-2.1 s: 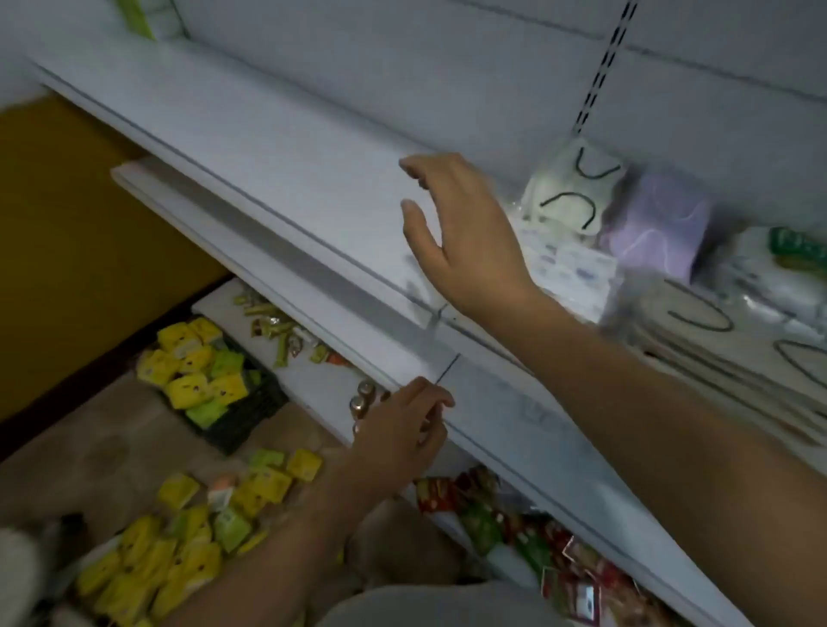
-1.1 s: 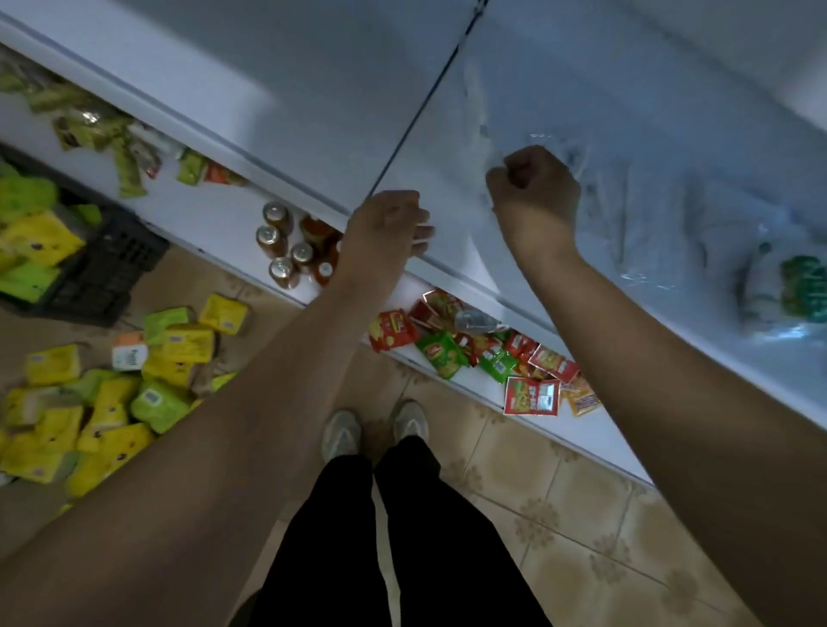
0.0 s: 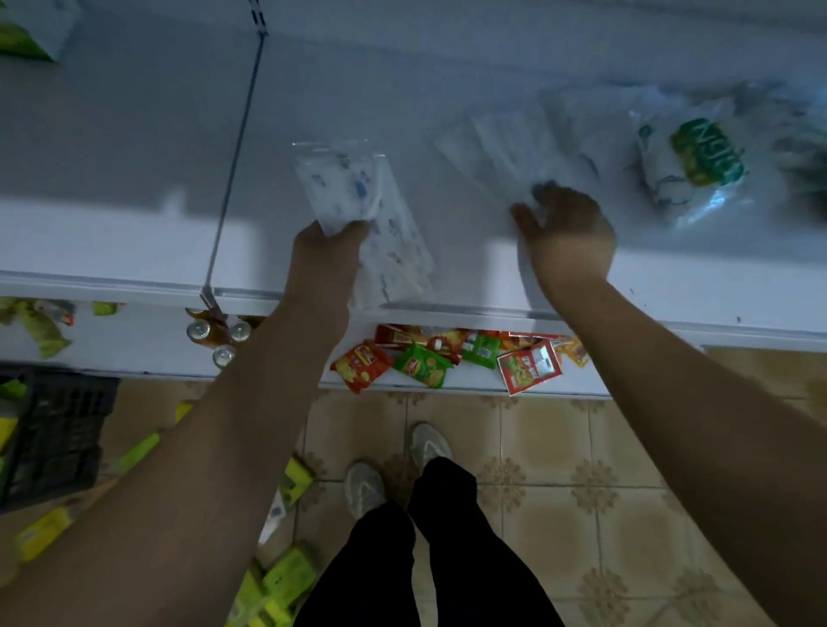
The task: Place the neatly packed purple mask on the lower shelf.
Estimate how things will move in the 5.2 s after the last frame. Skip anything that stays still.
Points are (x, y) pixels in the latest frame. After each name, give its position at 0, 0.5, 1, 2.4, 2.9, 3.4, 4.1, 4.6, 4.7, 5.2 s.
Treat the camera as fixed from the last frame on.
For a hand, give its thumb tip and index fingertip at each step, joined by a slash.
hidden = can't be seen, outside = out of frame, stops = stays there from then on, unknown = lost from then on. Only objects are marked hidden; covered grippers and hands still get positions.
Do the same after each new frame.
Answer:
bunch of white blue-patterned masks: (364, 220) (425, 196) (423, 196) (575, 220) (558, 212) (537, 233) (551, 238) (562, 227) (552, 231) (526, 219)
left hand: (369, 223)/(368, 217) (419, 206)/(408, 201) (417, 209)/(386, 191) (514, 229)/(516, 211) (486, 217)/(481, 205) (460, 225)/(446, 229) (495, 232)/(482, 223) (486, 184)/(493, 202) (515, 208)/(493, 208) (462, 219)/(440, 208)
right hand: (525, 205)/(540, 197) (510, 209)/(483, 242) (564, 202)/(559, 220) (599, 163)/(639, 132) (657, 117)/(649, 108) (571, 205)/(573, 192) (606, 113)/(622, 161) (556, 140)/(571, 179) (546, 157)/(550, 194) (602, 96)/(596, 133)

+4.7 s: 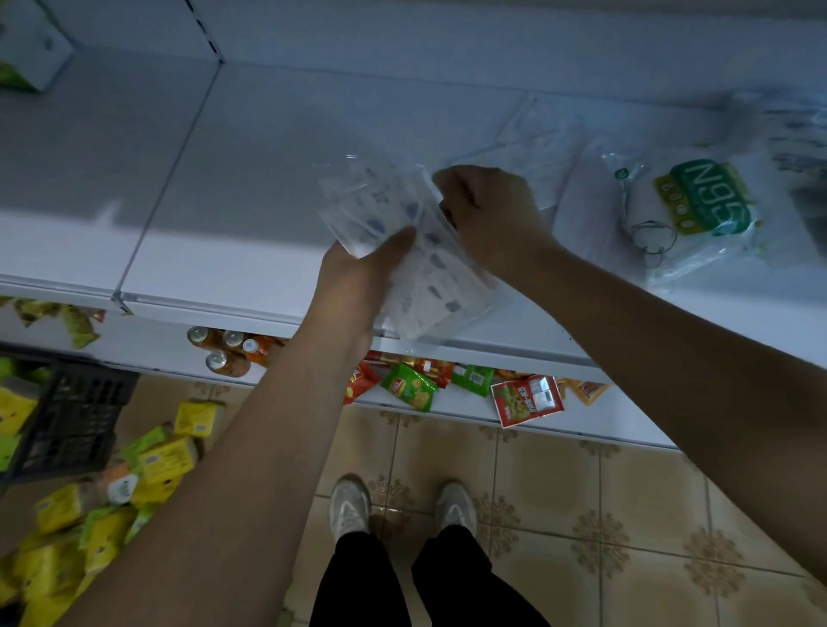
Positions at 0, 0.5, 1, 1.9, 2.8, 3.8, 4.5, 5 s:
bunch of white blue-patterned masks: (407, 248) (351, 232) (414, 249) (500, 232) outside outside hidden hidden
left hand: (407, 224)/(400, 225) (353, 234)/(340, 223) (417, 243)/(406, 226) (524, 226)/(506, 209) outside outside unknown
right hand: (445, 172)/(456, 211) (493, 105)/(497, 145) (485, 130)/(501, 153) (550, 175)/(554, 212) outside outside unknown

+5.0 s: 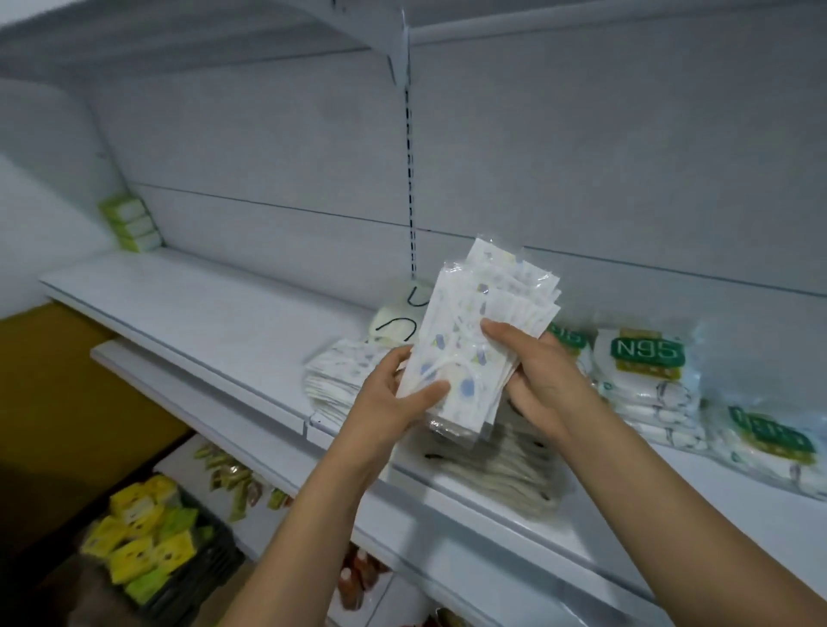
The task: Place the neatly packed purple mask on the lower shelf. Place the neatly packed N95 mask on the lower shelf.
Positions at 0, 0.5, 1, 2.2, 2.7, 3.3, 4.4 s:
bunch of white blue-patterned masks: (476, 339) (392, 316) (367, 359) hidden hidden hidden hidden
left hand: (446, 383)/(431, 352) (351, 317)/(354, 312) (351, 339)/(335, 321) outside outside outside outside
right hand: (479, 327)/(480, 307) (418, 314)/(419, 299) (389, 339)/(420, 330) outside outside outside outside

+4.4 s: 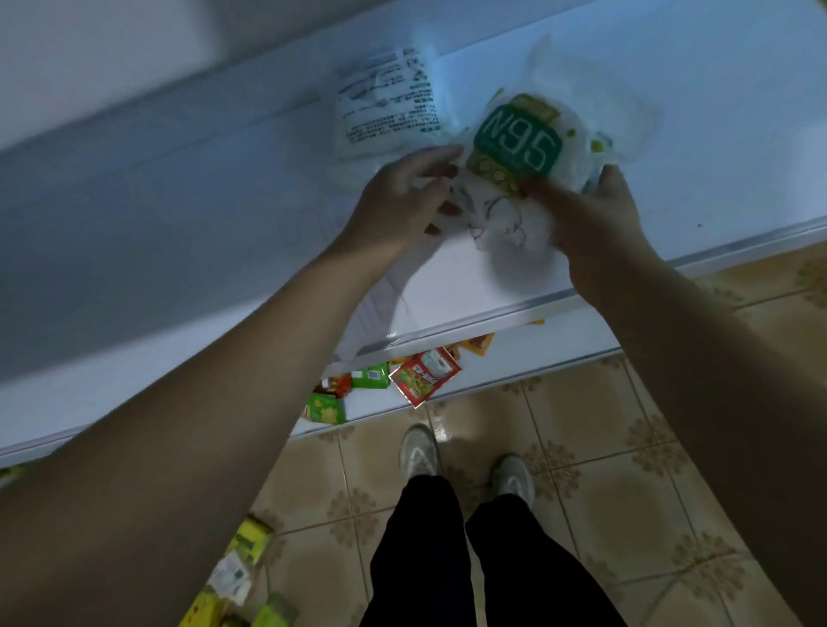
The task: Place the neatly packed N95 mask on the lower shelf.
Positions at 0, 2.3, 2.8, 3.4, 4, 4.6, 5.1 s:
green-labelled N95 mask packs: (523, 158) (571, 186) hidden hidden outside outside outside
left hand: (440, 185)/(456, 154) (594, 217)/(561, 170) unknown
right hand: (514, 169)/(546, 157) (583, 226)/(630, 156) unknown

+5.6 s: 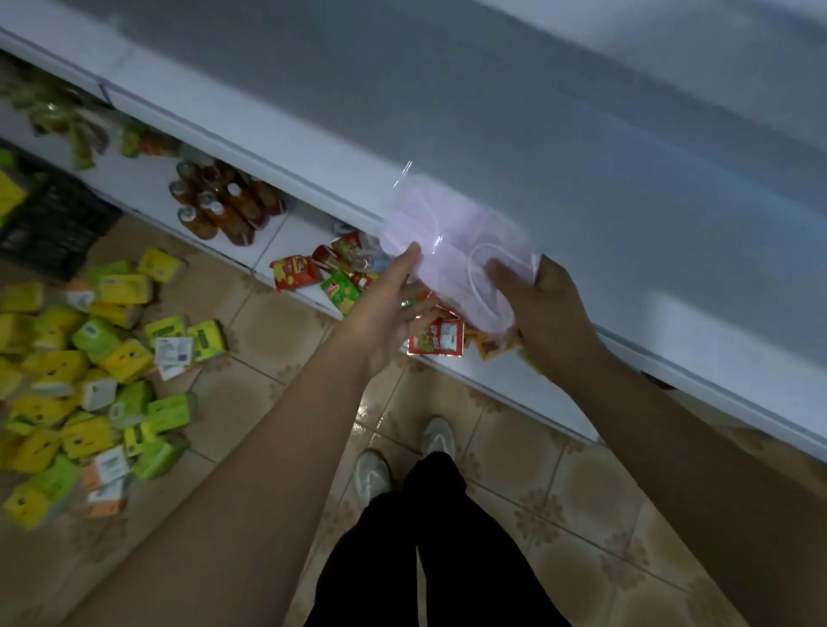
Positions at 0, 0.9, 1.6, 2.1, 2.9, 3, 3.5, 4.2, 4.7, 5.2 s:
packed purple mask: (456, 248) hidden outside outside outside outside outside outside hidden hidden

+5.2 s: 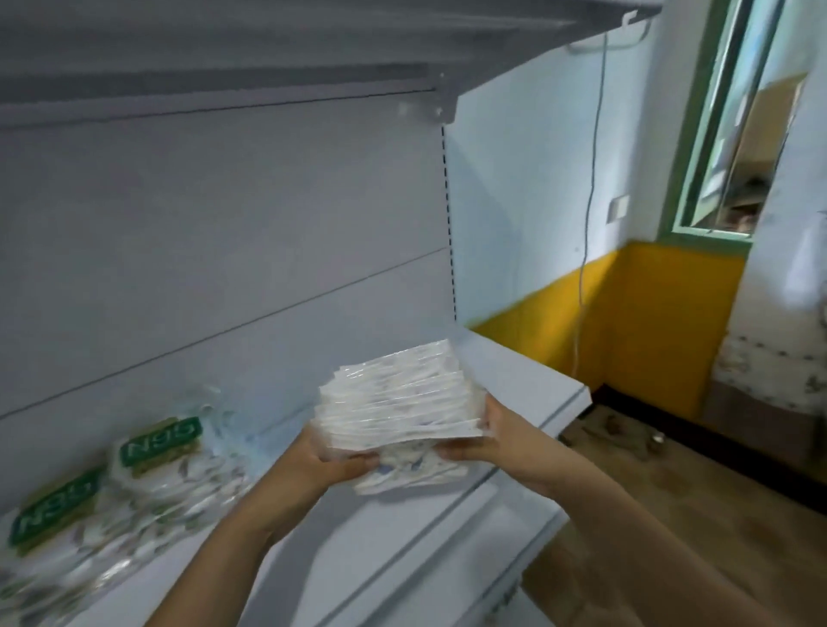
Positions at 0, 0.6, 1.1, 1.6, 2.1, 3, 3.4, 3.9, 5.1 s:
thick stack of white blue-patterned masks: (401, 411) (446, 350) (445, 355) (461, 355) (443, 349) (435, 354) (440, 356) (442, 347) (452, 361)
left hand: (378, 466)/(378, 413) (445, 361)/(436, 346) (407, 318)/(423, 326) (404, 335)/(399, 342) (456, 356)/(405, 339) (401, 305)/(392, 328) (401, 326)/(399, 336) (399, 320)/(412, 320) (413, 321)/(418, 331)
right hand: (433, 446)/(438, 382) (469, 342)/(465, 316) (462, 287)/(445, 313) (491, 319)/(470, 282) (468, 336)/(479, 286) (439, 289)/(450, 316) (459, 300)/(457, 296) (468, 279)/(455, 296) (473, 290)/(453, 317)

